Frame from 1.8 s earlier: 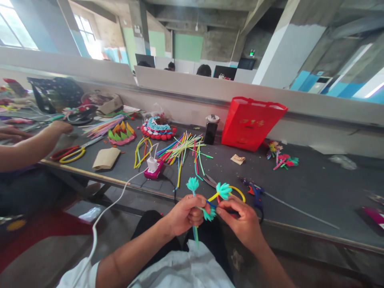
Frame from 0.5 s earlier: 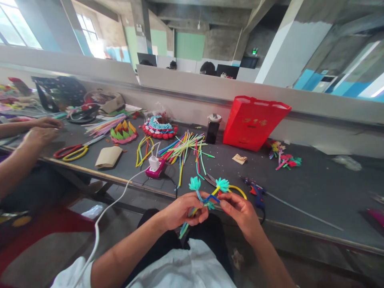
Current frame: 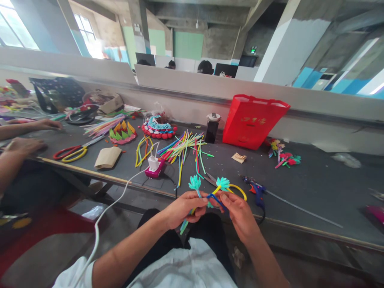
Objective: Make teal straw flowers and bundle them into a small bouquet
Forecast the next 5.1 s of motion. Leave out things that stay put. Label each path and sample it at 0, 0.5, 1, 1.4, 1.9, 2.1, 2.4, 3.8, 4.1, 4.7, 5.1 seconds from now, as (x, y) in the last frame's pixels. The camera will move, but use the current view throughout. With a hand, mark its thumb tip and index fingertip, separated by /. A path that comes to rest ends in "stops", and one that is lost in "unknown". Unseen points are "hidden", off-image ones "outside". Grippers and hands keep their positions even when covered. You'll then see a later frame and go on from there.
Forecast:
teal straw flower bouquet with blue straw tie: (206, 198) (211, 195) (212, 197) (213, 198) (212, 200) (212, 200) (212, 199) (215, 189) (215, 195) (224, 257) (211, 246)
left hand: (209, 201)/(216, 206) (211, 194)/(216, 201) (214, 199)/(214, 201) (216, 196)/(214, 199) (212, 200)/(216, 204) (213, 200)/(217, 205) (213, 198)/(215, 207) (215, 207)/(211, 187) (213, 205)/(212, 199) (225, 264)/(209, 275) (216, 252)/(216, 259)
right hand: (222, 195)/(217, 194) (223, 191)/(227, 187) (222, 189)/(222, 190) (219, 189)/(221, 193) (217, 187)/(218, 193) (215, 186)/(218, 194) (215, 185)/(216, 188) (220, 177)/(220, 180) (221, 183)/(222, 189) (237, 250)/(234, 244) (234, 240)/(230, 238)

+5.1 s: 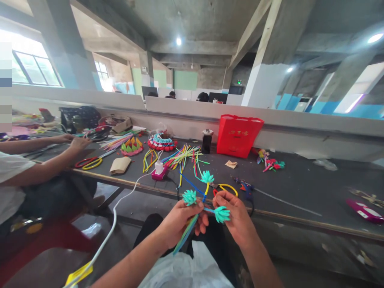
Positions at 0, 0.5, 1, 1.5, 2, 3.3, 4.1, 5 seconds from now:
teal straw flower bouquet with blue straw tie: (203, 203) (200, 202) (192, 198) (201, 202) (196, 199) (202, 207) (200, 202) (204, 202)
left hand: (206, 203)/(207, 212) (204, 206)/(204, 218) (195, 202)/(200, 204) (202, 209)/(203, 225) (198, 205)/(201, 206) (202, 212)/(207, 195) (202, 205)/(200, 186) (205, 209)/(201, 209)
right hand: (217, 196)/(216, 201) (205, 202)/(205, 204) (230, 196)/(228, 203) (211, 204)/(209, 206) (246, 205)/(245, 217) (230, 208)/(229, 208) (216, 217)/(212, 214) (236, 205)/(233, 211)

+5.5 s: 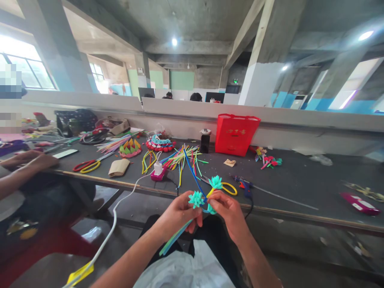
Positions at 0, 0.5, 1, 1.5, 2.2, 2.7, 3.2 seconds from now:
teal straw flower bouquet with blue straw tie: (204, 201) (195, 178) (193, 173) (194, 177) (203, 189) (205, 194) (204, 197)
left hand: (205, 208)/(201, 206) (202, 183)/(200, 183) (197, 178)/(193, 178) (200, 180)/(194, 177) (205, 191)/(205, 195) (202, 193)/(206, 198) (200, 201)/(205, 200)
right hand: (211, 200)/(211, 203) (218, 197)/(212, 205) (198, 211)/(196, 225) (202, 215)/(197, 215) (195, 208)/(193, 221) (215, 203)/(212, 194) (211, 204)/(212, 201)

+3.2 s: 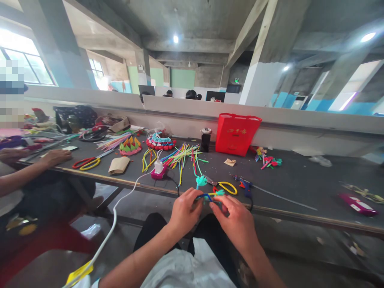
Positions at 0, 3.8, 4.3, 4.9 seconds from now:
teal straw flower bouquet with blue straw tie: (205, 196) (183, 191) (198, 181) (193, 166)
left hand: (200, 200)/(206, 199) (183, 191)/(193, 194) (202, 178)/(208, 181) (198, 167)/(194, 170)

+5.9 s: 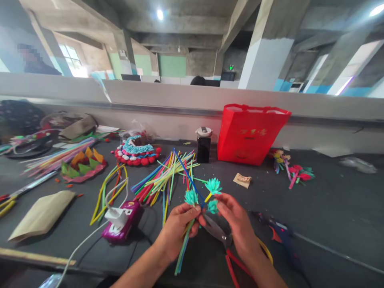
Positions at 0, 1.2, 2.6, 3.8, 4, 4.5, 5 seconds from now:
teal straw flower bouquet with blue straw tie: (201, 205) (209, 216) (202, 217) (212, 231) (204, 220) (200, 219) (207, 224)
left hand: (203, 208)/(201, 215) (205, 214)/(201, 215) (202, 216)/(204, 212) (208, 231)/(213, 235) (203, 222)/(205, 225) (199, 221)/(198, 218) (208, 226)/(207, 227)
right hand: (218, 202)/(215, 197) (214, 210)/(213, 211) (210, 219)/(205, 220) (217, 221)/(213, 221) (208, 245)/(202, 242) (227, 227)/(222, 228) (216, 234)/(214, 226)

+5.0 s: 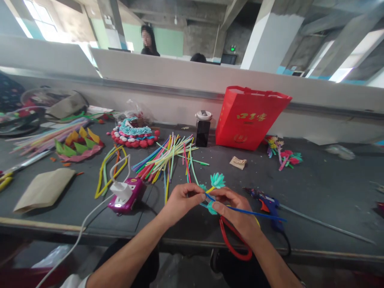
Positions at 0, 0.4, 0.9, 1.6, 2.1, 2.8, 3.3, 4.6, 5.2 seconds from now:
teal straw flower bouquet with blue straw tie: (206, 195) (202, 189) (193, 176) (187, 174) (201, 185) (217, 223) (219, 230) (219, 248) (222, 236)
left hand: (207, 196)/(206, 197) (204, 192)/(201, 194) (192, 181)/(191, 180) (188, 177)/(186, 176) (200, 189)/(201, 189) (218, 228)/(217, 230) (213, 228)/(213, 237) (215, 251)/(216, 254) (216, 236)/(216, 245)
right hand: (214, 202)/(212, 196) (238, 190)/(240, 195) (257, 199)/(270, 219) (220, 214)/(225, 224) (221, 197)/(219, 188) (218, 208)/(222, 214) (215, 215)/(223, 221) (215, 225)/(220, 230) (223, 227)/(228, 233)

